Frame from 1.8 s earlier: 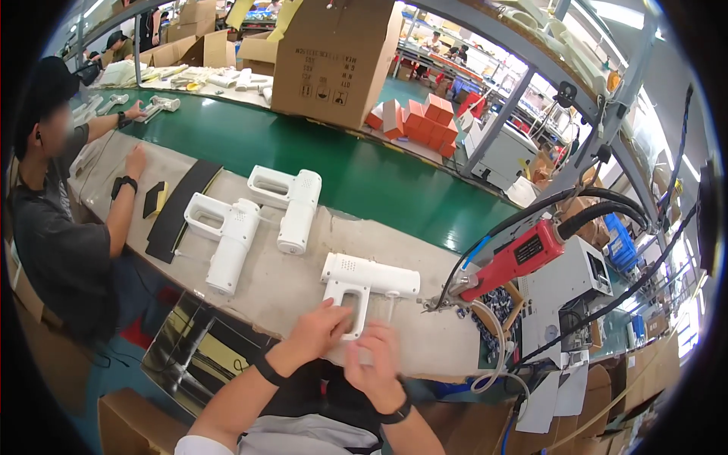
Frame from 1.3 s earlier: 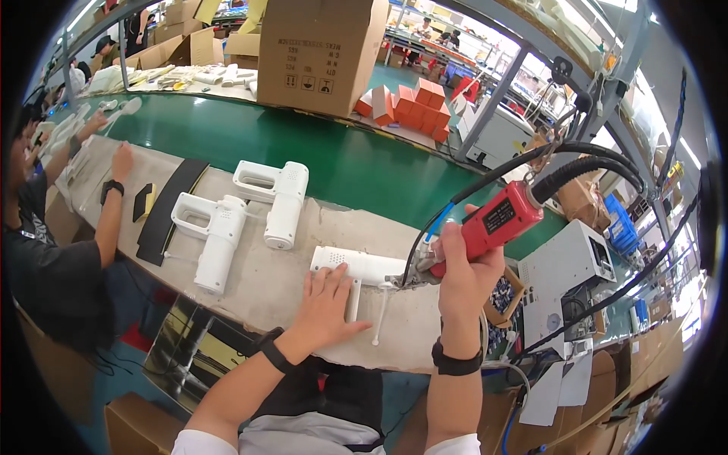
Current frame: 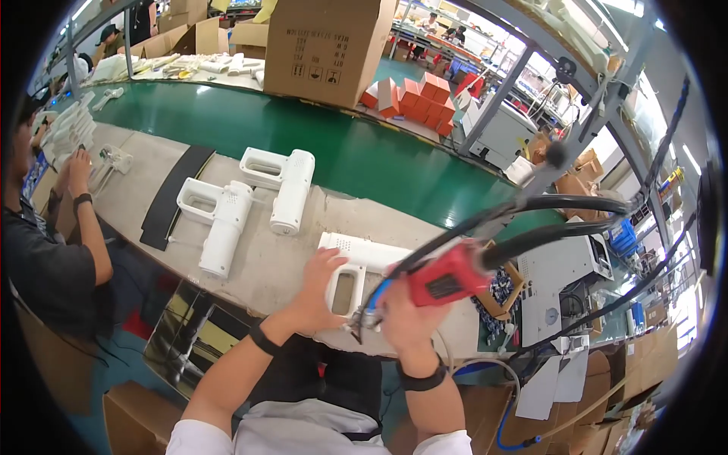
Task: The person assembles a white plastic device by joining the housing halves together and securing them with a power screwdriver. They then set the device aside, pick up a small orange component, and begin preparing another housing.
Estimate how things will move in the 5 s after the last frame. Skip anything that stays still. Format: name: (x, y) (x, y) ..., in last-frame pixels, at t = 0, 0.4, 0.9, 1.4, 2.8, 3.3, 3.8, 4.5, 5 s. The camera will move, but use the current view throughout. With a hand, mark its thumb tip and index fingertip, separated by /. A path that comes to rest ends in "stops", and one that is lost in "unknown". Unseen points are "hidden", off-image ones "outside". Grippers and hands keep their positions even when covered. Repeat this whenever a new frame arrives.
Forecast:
white plastic spray gun housing: (357, 259) (367, 261) (353, 256) (357, 255) (355, 253) (372, 260) stops
red power screwdriver: (438, 282) (482, 264) (445, 259) (477, 266) (411, 273) (483, 238) (493, 212) stops
left hand: (347, 314)/(343, 262) (350, 285)/(324, 256) (354, 286)/(328, 259) (339, 307)/(327, 275) (343, 294)/(341, 290) (328, 327)/(335, 312) (339, 361)/(346, 334) (292, 334)/(299, 316) (282, 329)/(286, 313)
right hand: (395, 270)/(411, 261) (432, 252)/(441, 244) (389, 248)/(394, 244) (418, 252)/(427, 246) (369, 267)/(377, 258) (437, 294)/(473, 266) (349, 373)/(361, 359) (627, 323)/(623, 317) (604, 320)/(606, 316)

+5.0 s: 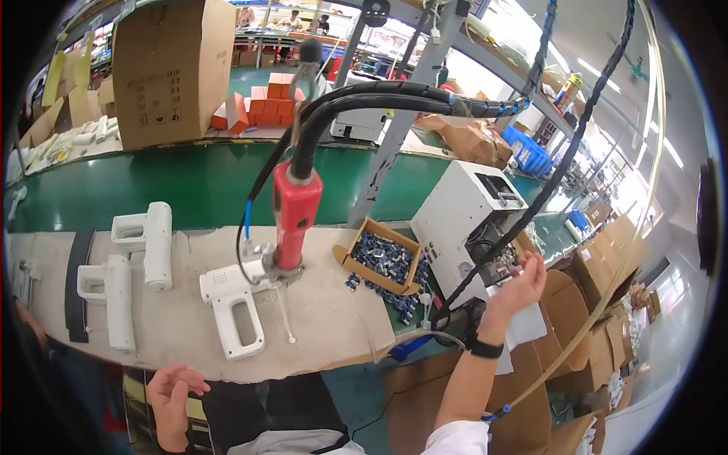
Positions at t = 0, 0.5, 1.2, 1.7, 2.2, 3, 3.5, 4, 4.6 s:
white plastic spray gun housing: (233, 290) (239, 287) (218, 288) (246, 298) (238, 299) (278, 314) (273, 313) stops
red power screwdriver: (293, 214) (293, 214) (339, 275) (311, 237) (272, 229) (266, 209) (252, 208) (254, 239) (266, 245)
left hand: (181, 381)/(181, 366) (235, 319)/(198, 288) (212, 329)/(181, 297) (245, 329)/(209, 297) (241, 329)/(207, 293) (278, 337)/(243, 291) (279, 336)/(252, 301) (279, 334)/(244, 286) (282, 337)/(245, 285)
right hand: (531, 258)/(532, 251) (315, 295)/(349, 266) (289, 271)/(299, 261) (270, 226)/(273, 227) (247, 229)/(251, 231) (240, 202)/(243, 206) (232, 211)/(235, 216) (236, 221)/(241, 224) (245, 230)/(249, 233)

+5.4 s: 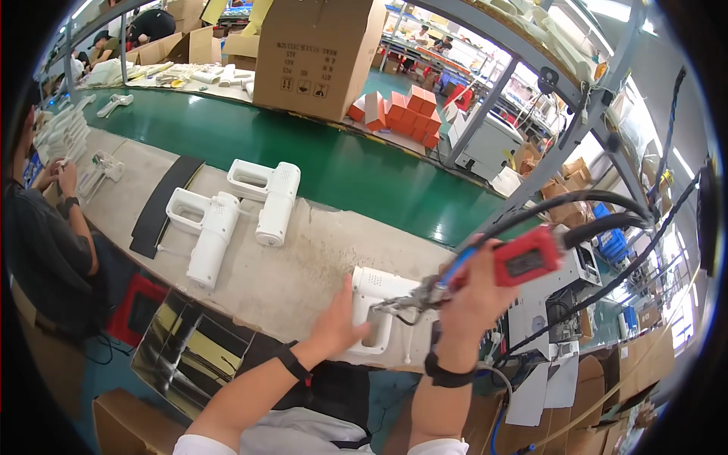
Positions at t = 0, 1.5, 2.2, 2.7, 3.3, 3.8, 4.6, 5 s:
white plastic spray gun housing: (383, 295) (295, 255) (280, 285) (267, 317) (404, 426) outside hidden hidden
red power screwdriver: (512, 262) (481, 232) (481, 232) (481, 232) (481, 232) (481, 232) (481, 232) (467, 222)
left hand: (368, 328)/(346, 278) (267, 312)/(225, 258) (234, 330)/(218, 276) (213, 345)/(195, 288) (219, 319)/(229, 291) (218, 299)/(225, 279) (213, 270)/(203, 237) (206, 272)/(198, 237)
right hand: (476, 246)/(477, 244) (365, 287)/(395, 255) (357, 309)/(352, 288) (323, 361)/(339, 315) (445, 454)/(445, 434) outside (402, 392)/(447, 357) (428, 241)/(480, 217)

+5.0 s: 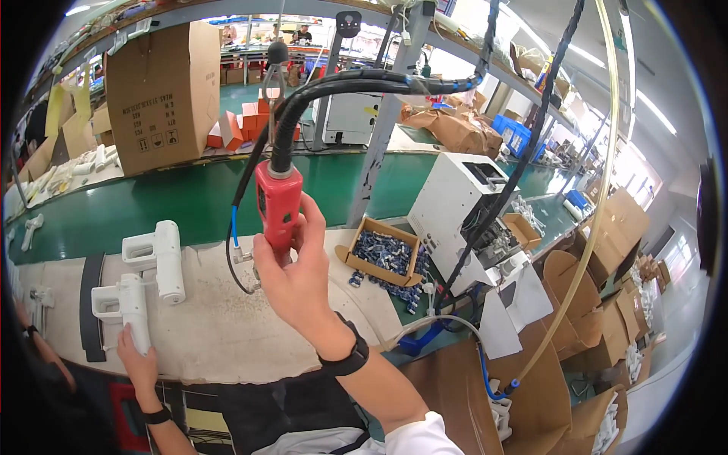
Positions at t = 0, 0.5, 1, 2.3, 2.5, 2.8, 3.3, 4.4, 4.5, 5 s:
left hand: (148, 352)/(125, 325) (171, 364)/(153, 343) outside (235, 205)/(232, 207) (243, 202)/(239, 204) (250, 205)/(245, 206) (249, 211)/(242, 211) (229, 184)/(236, 190) (226, 179)/(235, 186) (221, 175)/(230, 184)
right hand: (258, 244)/(300, 195) (301, 266)/(336, 225) (275, 356)/(276, 347) (281, 344)/(281, 340) stops

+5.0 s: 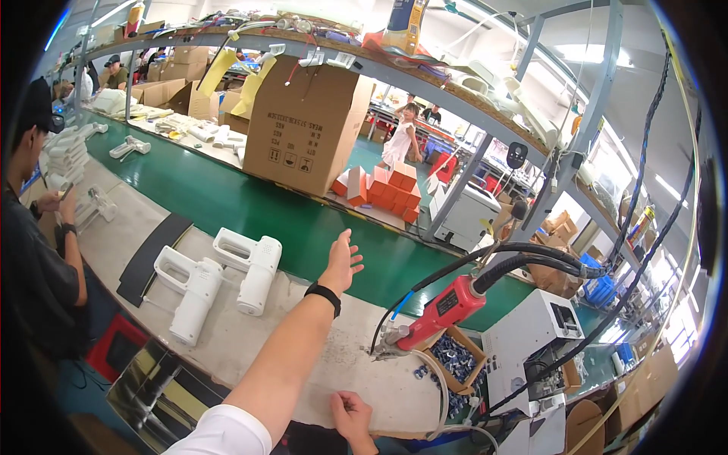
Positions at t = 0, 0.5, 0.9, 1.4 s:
left hand: (349, 230)/(348, 239) (345, 224)/(343, 233) (336, 220)/(332, 228) (342, 229)/(336, 233)

